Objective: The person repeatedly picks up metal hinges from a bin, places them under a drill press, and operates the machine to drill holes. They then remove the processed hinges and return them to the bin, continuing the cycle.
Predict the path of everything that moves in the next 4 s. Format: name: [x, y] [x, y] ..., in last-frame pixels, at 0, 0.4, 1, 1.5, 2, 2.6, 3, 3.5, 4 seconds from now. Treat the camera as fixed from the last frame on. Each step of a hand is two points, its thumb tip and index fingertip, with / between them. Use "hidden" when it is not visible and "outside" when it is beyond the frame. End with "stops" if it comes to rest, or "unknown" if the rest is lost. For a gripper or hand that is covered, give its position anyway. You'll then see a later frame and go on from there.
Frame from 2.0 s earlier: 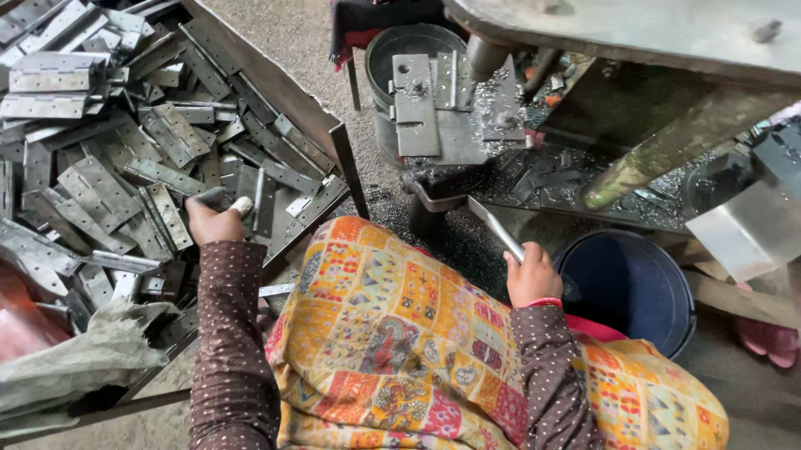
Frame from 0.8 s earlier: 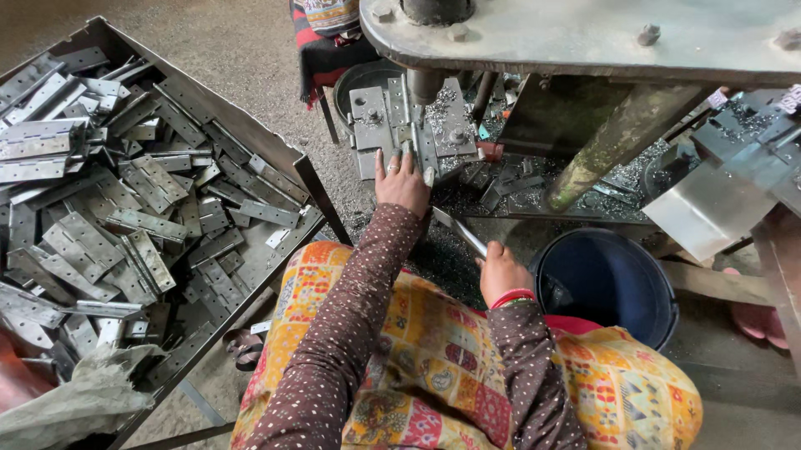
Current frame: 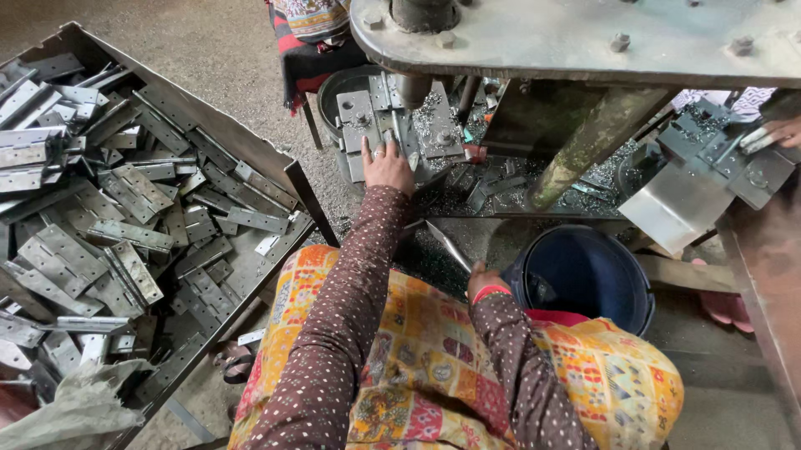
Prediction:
steel drill press lever: [451, 247] [457, 228] [458, 229] [450, 238] [447, 248] [463, 224] [459, 230] [460, 229] [455, 236]
steel hinge: [396, 132] [397, 129] [396, 120] [393, 113] [391, 107] [427, 172] [379, 127] [374, 153] [406, 142]
left hand: [400, 159]/[397, 143] [403, 167]/[402, 162] [400, 155]/[399, 156] [390, 142]/[390, 144] [394, 141]/[394, 141] [425, 190]/[425, 180] [399, 141]/[393, 129] [388, 177]/[371, 156] [417, 167]/[406, 147]
right hand: [479, 277]/[486, 259] [467, 260]/[485, 248] [470, 269]/[488, 251] [466, 281]/[482, 259] [460, 301]/[479, 272] [469, 244]/[487, 241] [466, 252]/[484, 243] [467, 247]/[484, 244] [482, 262]/[488, 256]

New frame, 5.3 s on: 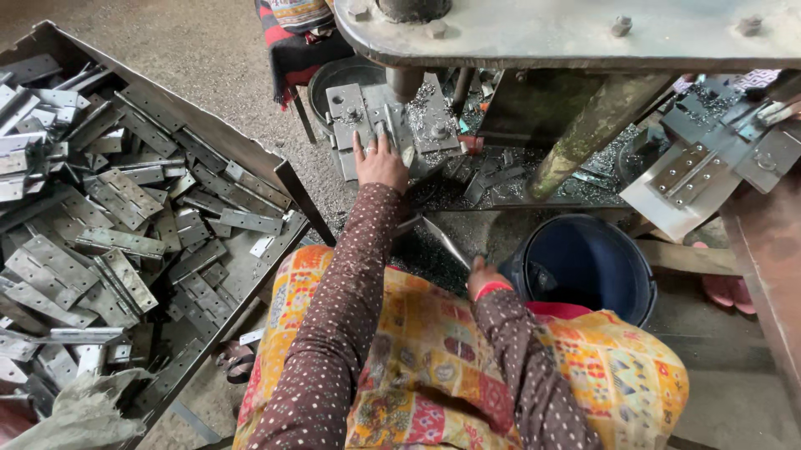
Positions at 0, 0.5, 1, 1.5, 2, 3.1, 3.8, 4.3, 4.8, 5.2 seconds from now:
steel drill press lever: [447, 243] [452, 224] [455, 228] [462, 236] [457, 230] [453, 234] [455, 230] [450, 239] [451, 247] [450, 228]
steel hinge: [390, 129] [390, 114] [389, 110] [394, 92] [383, 99] [383, 99] [385, 107] [381, 88] hidden hidden
steel hinge: [252, 221] [252, 221] [252, 221] [252, 221] [245, 222] [234, 195] [403, 155] [399, 139] [393, 133] [384, 124]
left hand: [396, 155]/[392, 139] [396, 147]/[393, 138] [391, 149]/[392, 139] [402, 145]/[402, 143] [257, 220]/[268, 201] [229, 198]/[211, 180] [410, 184]/[400, 152] [404, 169]/[395, 145] [401, 175]/[396, 177] [396, 155]/[394, 152]
right hand: [473, 262]/[484, 258] [467, 255]/[483, 244] [478, 248]/[488, 241] [474, 276]/[491, 261] [474, 255]/[490, 249] [467, 259]/[483, 255] [467, 250]/[482, 247] [475, 268]/[485, 254] [468, 290]/[480, 276] [471, 258]/[484, 248]

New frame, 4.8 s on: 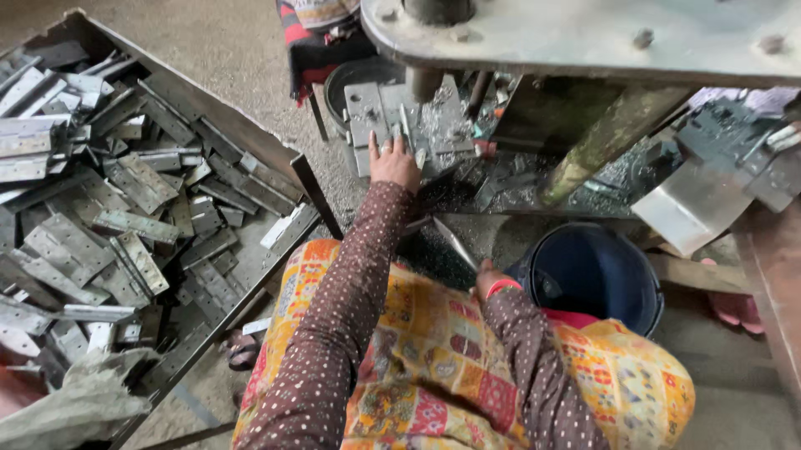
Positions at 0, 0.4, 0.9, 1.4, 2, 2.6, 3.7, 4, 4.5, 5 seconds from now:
steel drill press lever: [456, 244] [456, 224] [460, 225] [456, 242] [456, 223] [465, 225] [460, 223] [454, 240] [457, 235] [464, 225]
steel hinge: [403, 127] [395, 118] [396, 108] [394, 99] [429, 166] [384, 130] [402, 132] [401, 122] [401, 117] [398, 104]
left hand: [409, 169]/[404, 172] [405, 150]/[403, 148] [402, 154]/[403, 144] [398, 132]/[399, 132] [423, 175]/[423, 169] [378, 151]/[364, 123] [404, 159]/[402, 139] [405, 153]/[401, 133] [407, 153]/[405, 142] [402, 143]/[404, 129]
right hand: [472, 287]/[484, 274] [476, 254]/[489, 245] [472, 262]/[491, 245] [469, 284]/[487, 267] [473, 245]/[490, 239] [472, 247]/[490, 244] [482, 245]/[494, 240] [475, 273]/[485, 264] [487, 244]/[486, 263] [475, 260]/[494, 242]

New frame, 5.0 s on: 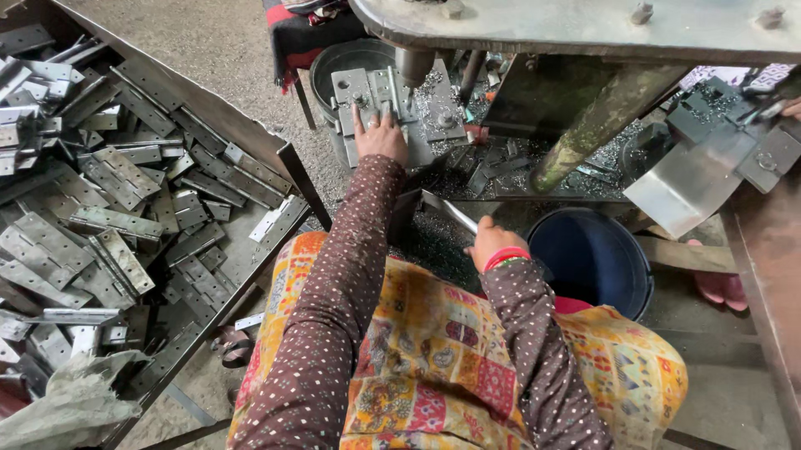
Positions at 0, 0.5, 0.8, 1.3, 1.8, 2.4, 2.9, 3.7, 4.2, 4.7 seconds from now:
steel hinge: [390, 95] [386, 85] [386, 85] [386, 85] [386, 85] [386, 85] [386, 85] [386, 85] [384, 77] [382, 85]
steel hinge: hidden hidden hidden hidden [249, 201] [270, 198] [319, 116] [382, 137] [401, 126] [396, 133]
left hand: [395, 135]/[397, 121] [348, 141]/[351, 126] [246, 204]/[244, 170] [252, 176]/[237, 161] [253, 202]/[253, 188] [267, 200]/[273, 192] [316, 130]/[306, 117] [394, 176]/[378, 148] [412, 161]/[398, 138] [398, 162]/[393, 144]

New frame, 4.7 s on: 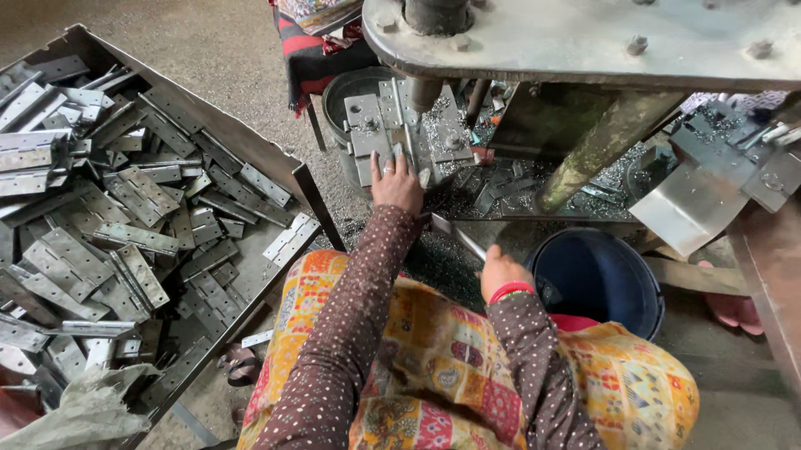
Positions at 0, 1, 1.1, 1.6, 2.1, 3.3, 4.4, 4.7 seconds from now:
steel drill press lever: [466, 240] [461, 252] [459, 254] [458, 258] [468, 232] [467, 235] [454, 241] [462, 228]
steel hinge: [408, 148] [411, 124] [409, 127] [403, 114] [416, 152] [414, 155] [399, 123] [401, 122]
left hand: [410, 176]/[405, 158] [415, 161]/[410, 150] [411, 164]/[409, 157] [403, 141]/[403, 136] [420, 192]/[418, 171] [426, 184]/[414, 158] [408, 164]/[403, 154] [408, 160]/[407, 152]
right hand: [483, 270]/[497, 261] [474, 309]/[492, 285] [474, 304]/[493, 280] [476, 290]/[489, 275] [479, 253]/[497, 248] [474, 256]/[494, 253] [475, 283]/[485, 279] [480, 265]/[496, 253]

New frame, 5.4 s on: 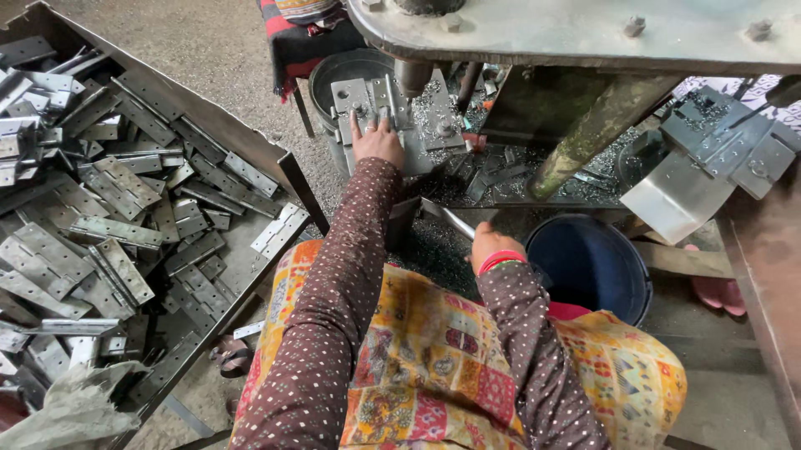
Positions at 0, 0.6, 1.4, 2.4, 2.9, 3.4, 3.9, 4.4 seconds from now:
steel drill press lever: [457, 221] [470, 235] [462, 231] [459, 231] [463, 227] [460, 227] [453, 234] [451, 224]
steel hinge: hidden hidden [262, 206] [244, 203] [360, 132] [400, 154] [402, 136] [400, 140]
left hand: [396, 144]/[397, 140] [343, 154]/[338, 140] [258, 205]/[268, 195] [234, 211]/[239, 195] [371, 158]/[380, 136] [402, 190]/[396, 166] [416, 170]/[400, 146] [409, 172]/[400, 157]

